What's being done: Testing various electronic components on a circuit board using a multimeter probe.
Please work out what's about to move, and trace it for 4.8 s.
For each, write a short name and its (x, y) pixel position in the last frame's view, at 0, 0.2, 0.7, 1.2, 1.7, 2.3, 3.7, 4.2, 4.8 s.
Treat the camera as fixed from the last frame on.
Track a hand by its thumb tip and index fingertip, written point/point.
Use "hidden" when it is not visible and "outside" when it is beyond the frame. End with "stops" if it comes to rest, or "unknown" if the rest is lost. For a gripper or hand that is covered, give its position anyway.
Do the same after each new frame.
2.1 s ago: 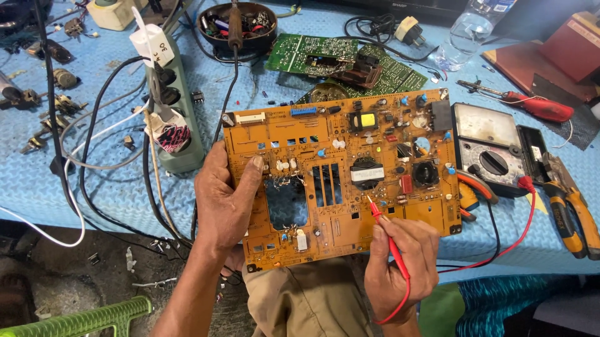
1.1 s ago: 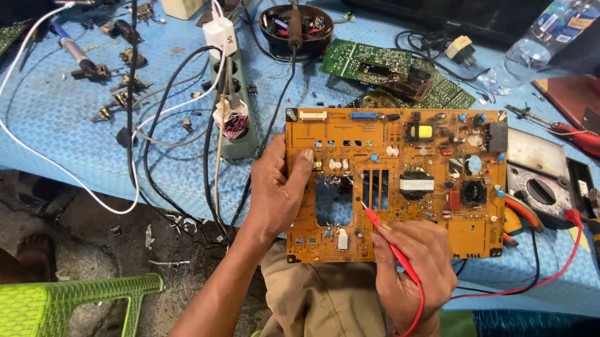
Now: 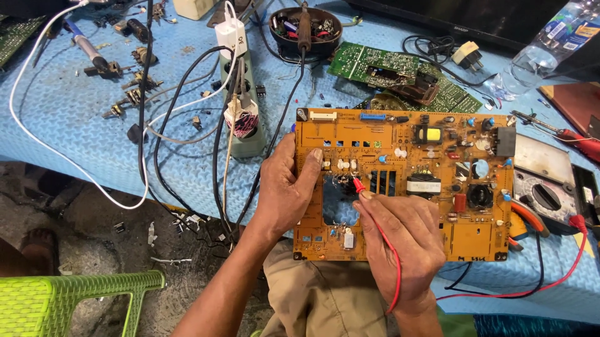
red multimeter probe: (375, 216) (377, 213) (381, 211) (384, 207) (386, 219) (372, 218) (388, 217) (384, 219) (398, 216)
right hand: (358, 202)/(362, 201) (358, 205)/(367, 195) (364, 201)/(375, 192) (368, 200)/(379, 191) (367, 205)/(374, 206) (354, 209)/(361, 208) (371, 207)/(376, 205) (367, 208)/(374, 209) (378, 205)/(390, 204)

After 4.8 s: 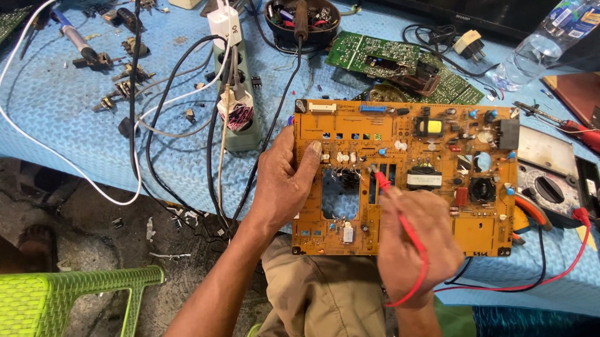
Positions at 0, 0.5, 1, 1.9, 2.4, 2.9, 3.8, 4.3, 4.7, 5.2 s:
red multimeter probe: (399, 211) (384, 217) (373, 213) (376, 211) (366, 216) (364, 214) (367, 211) (365, 209) (384, 214) (402, 270)
left hand: (317, 147)/(323, 132) (317, 147)/(322, 137) (317, 145)/(323, 137) (317, 147)/(321, 129) (318, 146)/(322, 138) (317, 146)/(323, 129) (319, 145)/(323, 140) (317, 145)/(323, 130) (314, 145)/(320, 119) (318, 145)/(325, 125)
right hand: (379, 199)/(390, 198) (367, 203)/(374, 204) (359, 199)/(365, 201) (361, 198)/(368, 199) (348, 207)/(354, 210) (345, 206)/(352, 208) (347, 206)/(354, 205) (347, 201)/(349, 201) (366, 202)/(372, 202) (384, 263)/(389, 257)

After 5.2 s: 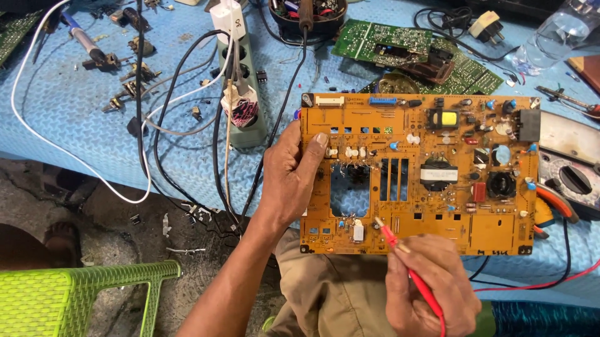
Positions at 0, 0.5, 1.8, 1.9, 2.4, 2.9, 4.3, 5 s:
red multimeter probe: (411, 268) (396, 258) (398, 254) (396, 253) (389, 242) (390, 240) (406, 261) (412, 262)
right hand: (391, 260)/(397, 254) (379, 245)/(374, 240) (385, 242)/(376, 241) (379, 240)/(373, 237) (379, 234)/(369, 229) (380, 235)/(370, 228) (390, 253)/(387, 240) (401, 247)/(399, 245)

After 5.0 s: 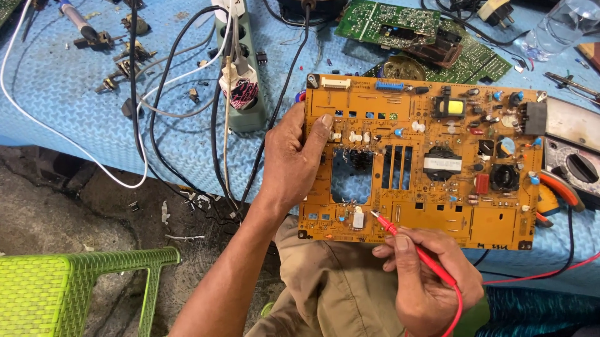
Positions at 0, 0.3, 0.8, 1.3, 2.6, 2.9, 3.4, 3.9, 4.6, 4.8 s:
red multimeter probe: (415, 249) (410, 252) (409, 253) (404, 250) (399, 236) (400, 238) (416, 245) (413, 253) (398, 270) (396, 269)
right hand: (404, 233)/(402, 231) (395, 235)/(393, 239) (396, 239)/(393, 239) (388, 241)/(391, 234) (386, 227)/(387, 218) (386, 228)/(385, 222) (401, 233)/(394, 227) (402, 235)/(397, 240) (385, 261)/(386, 254) (383, 260)/(386, 253)

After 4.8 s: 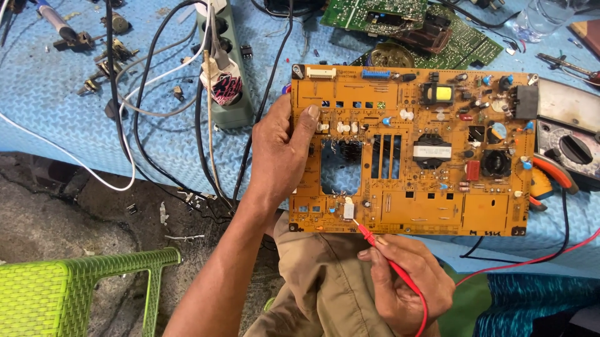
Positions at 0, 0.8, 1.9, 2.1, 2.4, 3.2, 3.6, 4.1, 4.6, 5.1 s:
red multimeter probe: (389, 260) (385, 260) (400, 267) (397, 265) (396, 264) (390, 270) (384, 267) (379, 258) (366, 260) (369, 263)
left hand: (313, 111)/(318, 97) (312, 108)/(320, 107) (313, 111)/(322, 100) (313, 111)/(322, 99) (314, 111)/(321, 97) (313, 112)/(320, 98) (310, 109)/(318, 91) (311, 109)/(315, 116) (310, 109)/(312, 118) (311, 110)/(315, 113)
right hand: (376, 252)/(379, 245) (370, 252)/(378, 244) (387, 263)/(395, 257) (386, 264)/(395, 253) (385, 260)/(392, 252) (379, 265)/(383, 256) (369, 262)/(374, 251) (363, 241)/(363, 242) (348, 242)/(354, 241) (351, 251)/(358, 246)

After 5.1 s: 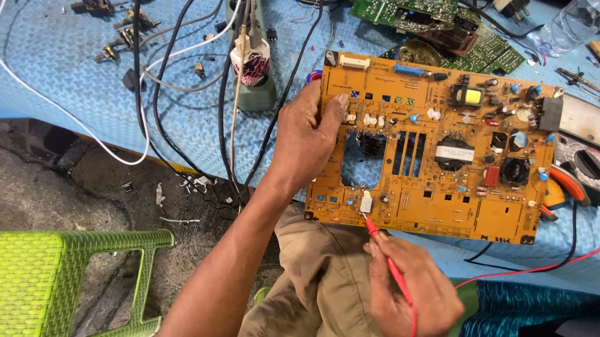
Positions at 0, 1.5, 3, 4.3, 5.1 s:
red multimeter probe: (389, 257) (376, 257) (364, 257) (341, 267) (409, 263)
left hand: (343, 100)/(345, 104) (342, 98)/(333, 116) (344, 99)/(330, 120) (342, 98)/(352, 81) (347, 98)/(354, 96)
right hand: (371, 245)/(379, 240) (360, 241)/(362, 237) (354, 245)/(362, 243) (345, 269)/(329, 256) (396, 264)/(410, 250)

